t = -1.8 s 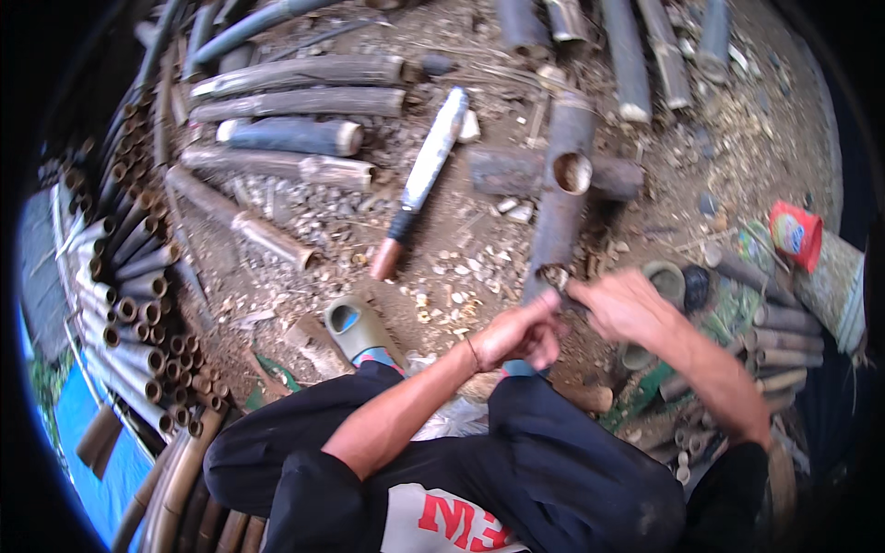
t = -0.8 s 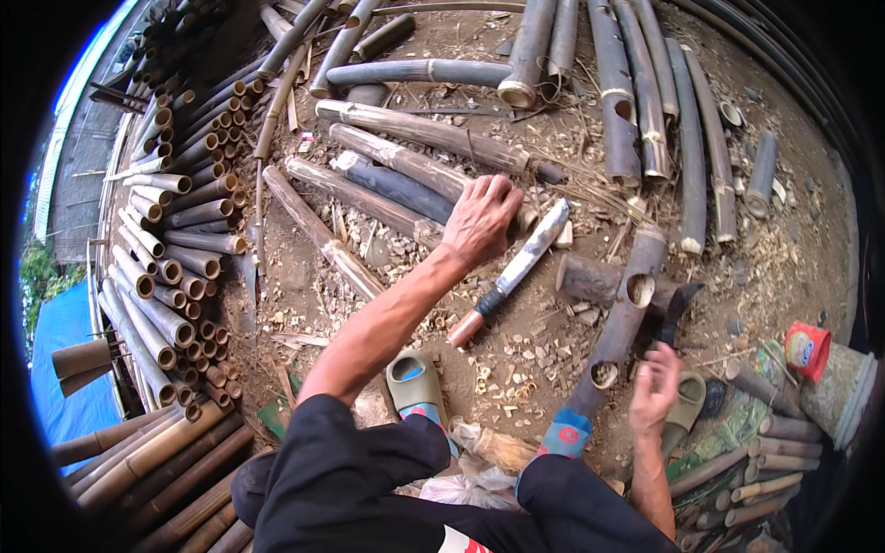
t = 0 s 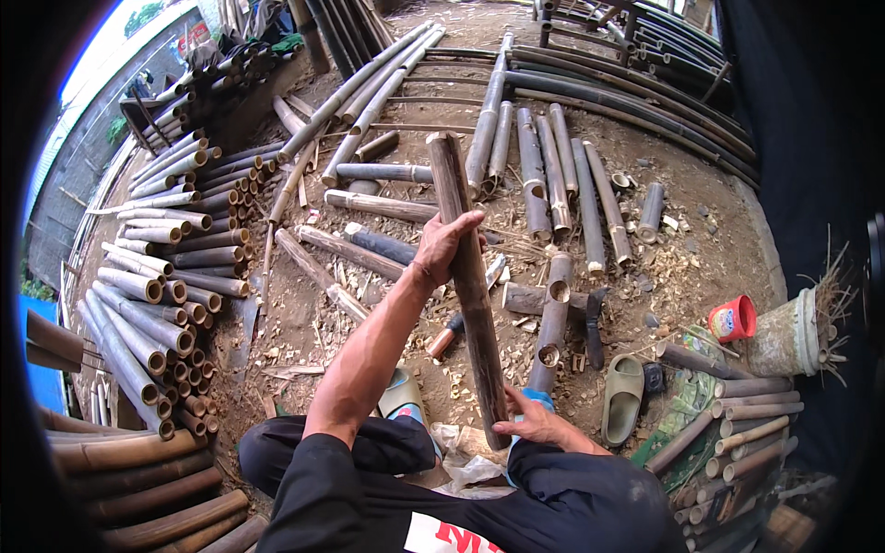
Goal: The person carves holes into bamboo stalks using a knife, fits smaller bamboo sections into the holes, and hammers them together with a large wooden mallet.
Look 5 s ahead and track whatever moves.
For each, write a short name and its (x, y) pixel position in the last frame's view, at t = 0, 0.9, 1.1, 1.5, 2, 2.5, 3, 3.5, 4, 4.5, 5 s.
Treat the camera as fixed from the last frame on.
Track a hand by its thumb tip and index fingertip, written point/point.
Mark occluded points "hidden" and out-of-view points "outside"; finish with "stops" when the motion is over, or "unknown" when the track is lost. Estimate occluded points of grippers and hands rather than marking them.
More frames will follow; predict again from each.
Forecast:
gray-brown bamboo with two holes: (552, 322) (552, 322) (552, 322) (552, 322) (552, 322) (552, 322) (513, 379) (477, 368) (468, 364) stops
brown bamboo with tapered ends: (470, 283) (632, 266) (633, 280) (650, 339) (654, 350) (659, 348) (510, 279) (460, 302) (421, 300) (417, 297) (405, 294)
large frayed wooden mallet: hidden hidden hidden (831, 414) (852, 358) (849, 362) (855, 360) (805, 334) (673, 189) (562, 186) (539, 171)
left hand: (481, 215)/(474, 221) (657, 297)/(643, 274) (660, 314)/(645, 277) (659, 372)/(668, 327) (653, 378)/(668, 339) (656, 376)/(668, 339) (575, 238)/(551, 193) (502, 278)/(502, 239) (462, 218)/(436, 201) (451, 213)/(427, 205) (460, 217)/(433, 201)
right hand: (501, 422)/(503, 388) (558, 499)/(570, 481) (591, 493)/(605, 474) (769, 493)/(828, 418) unknown

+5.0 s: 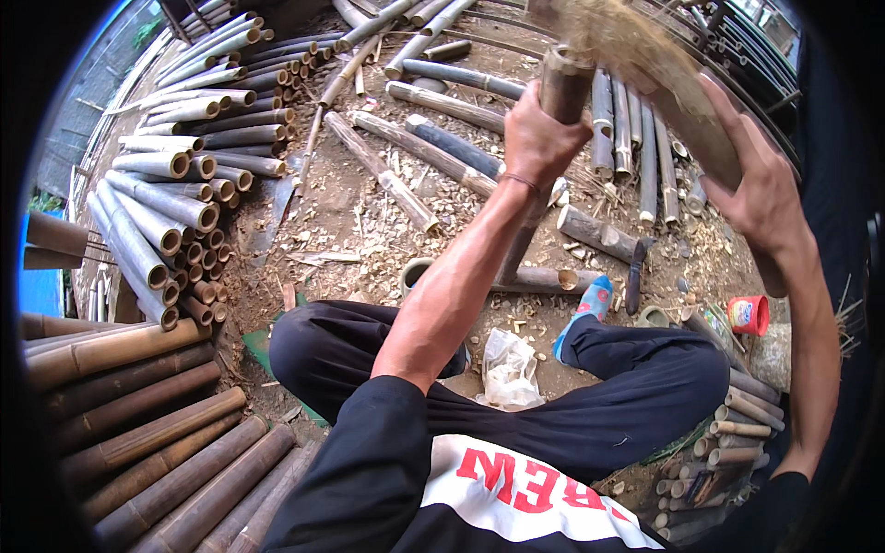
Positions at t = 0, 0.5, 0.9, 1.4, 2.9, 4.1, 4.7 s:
brown bamboo with tapered ends: (545, 166) (532, 151) (554, 143) stops
brown bamboo with tapered ends: (445, 106) (445, 106) (445, 106) (500, 100) (838, 218) (688, 159) (657, 164)
large frayed wooden mallet: (684, 104) (759, 150) (677, 306) hidden (735, 290) (788, 100) (757, 146)
left hand: (585, 119)/(556, 98) (512, 136)/(536, 143) (499, 157)/(495, 132) (516, 140)/(496, 135) (711, 193)/(671, 136) (664, 175)/(653, 153) (659, 182)/(645, 164)
right hand: (727, 152)/(726, 65) (762, 213)/(789, 153) (660, 350)/(693, 318) unknown

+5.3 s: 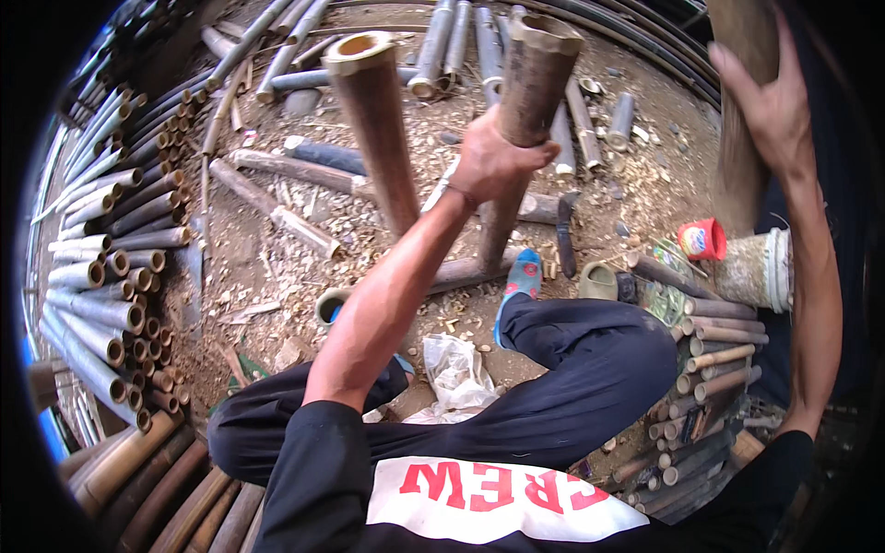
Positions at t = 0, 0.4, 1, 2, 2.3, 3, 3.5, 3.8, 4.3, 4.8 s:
brown bamboo with tapered ends: (514, 152) (506, 155) (506, 178) stops
short black bamboo section: (326, 155) (326, 155) (326, 155) (265, 74) outside outside (494, 5) (488, 0) outside (469, 9)
large frayed wooden mallet: (744, 83) (657, 74) (724, 182) (630, 279) (625, 281) (637, 316) (652, 277) (567, 260) (521, 293) (524, 292)
left hand: (553, 153)/(530, 127) (549, 157)/(526, 132) (337, 147)/(350, 160) (284, 121)/(303, 101) outside (400, 50)/outside (385, 69)/outside (370, 66)/outside (366, 56)/outside (366, 65)/outside
right hand: (706, 80)/(723, 1) (702, 124)/(691, 30) (709, 226)/(744, 187) (609, 313)/(638, 282) (611, 333)/(639, 298) (616, 346)/(656, 308) (631, 338)/(676, 278) (599, 352)/(630, 248) (533, 309)/(501, 230) (555, 329)/(531, 225)

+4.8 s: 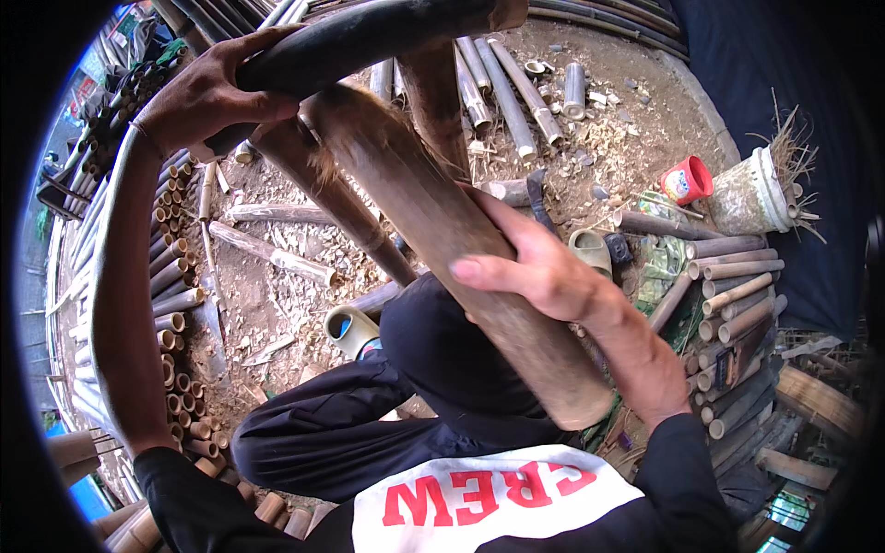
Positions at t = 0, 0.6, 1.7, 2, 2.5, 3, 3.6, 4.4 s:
short black bamboo section: (353, 44) (347, 49) (293, 91) (292, 93) (304, 88) (308, 91) (324, 84) (326, 83)
large frayed wooden mallet: (449, 249) (580, 49) (337, 45) (330, 44) (363, 43) (351, 54) (337, 89) (453, 29)
left hand: (286, 115)/(304, 34) (293, 109)/(309, 38) (220, 115)/(251, 107) (219, 112)/(249, 105) (225, 112)/(246, 100) (221, 113)/(248, 123) (229, 116)/(254, 107) (219, 121)/(247, 108)
right hand: (467, 268)/(456, 195) outside (210, 99)/(238, 12) (205, 92)/(231, 19) (220, 83)/(244, 23) (250, 44)/(270, 15) outside/(237, 46) outside

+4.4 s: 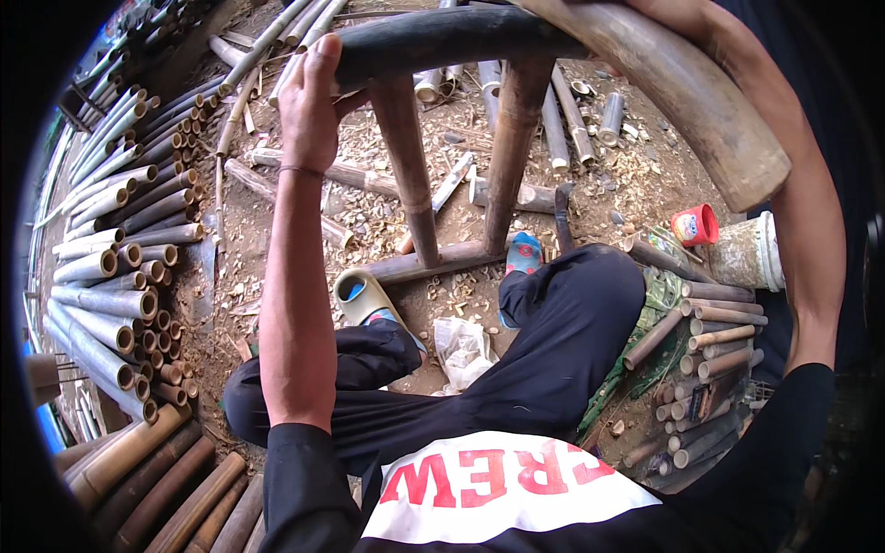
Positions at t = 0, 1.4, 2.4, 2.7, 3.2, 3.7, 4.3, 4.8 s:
short black bamboo section: (436, 41) (421, 43) (426, 43) (442, 28) (469, 23) (456, 32) (432, 28) (434, 30)
large frayed wooden mallet: (664, 69) (624, 66) (631, 103) (644, 240) hidden hidden hidden hidden
left hand: (322, 36)/(343, 37) (320, 52)/(333, 41) (321, 52)/(332, 46) (308, 44)/(329, 30) (381, 59)/(374, 12) (407, 43)/(394, 10) (378, 44)/(363, 7) (386, 50)/(365, 27)
right hand: outside outside outside (630, 265)/(673, 225) (584, 6)/outside outside outside outside/(519, 4)

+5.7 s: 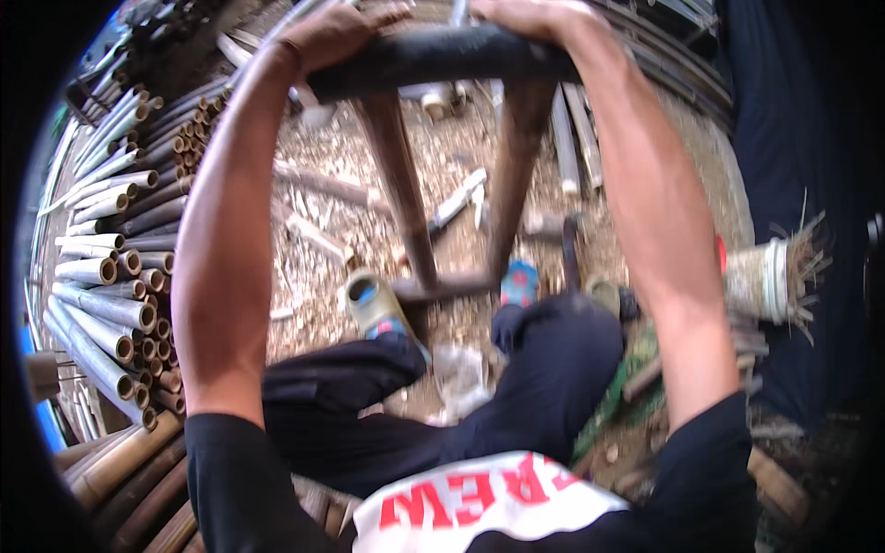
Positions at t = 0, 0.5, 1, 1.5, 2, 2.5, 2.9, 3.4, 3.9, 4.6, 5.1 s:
curved black carving knife: (570, 249) (570, 249) (570, 249) (570, 249) (570, 249) (570, 249) (570, 249) (567, 231) (582, 230) (576, 252) (576, 252)
gray-brown bamboo with two holes: (445, 286) (439, 285) (221, 511) (179, 458) (182, 472) hidden hidden hidden hidden hidden hidden
brown bamboo with tapered ends: (401, 187) (407, 202) (164, 414) (256, 518) (217, 507) hidden hidden hidden hidden hidden hidden
brown bamboo with tapered ends: (513, 177) (512, 208) (181, 361) (272, 479) (271, 488) hidden hidden hidden hidden hidden hidden
short black bamboo section: (442, 58) (454, 59) (129, 235) (353, 533) (342, 514) hidden hidden hidden hidden hidden hidden
large frayed wooden mallet: hidden hidden hidden hidden hidden (631, 296) (624, 215) (622, 204) stops
long pinkish-brown bamboo tube: (527, 112) (527, 112) (527, 112) (527, 112) (527, 112) (527, 112) (527, 112) (566, 85) (524, 144) (474, 115) (471, 99)
left hand: (356, 14)/(362, 4) (447, 213)/(415, 201) (141, 354)/(121, 341) (220, 492)/(221, 495) (203, 452)/(186, 451) (316, 236)/(306, 227) (531, 143)/(510, 135) (543, 135)/(532, 137) (528, 241)/(500, 228) (476, 176)/(441, 158) (438, 157)/(431, 148)
right hand: outside/(483, 2) (523, 85)/(492, 5) unknown

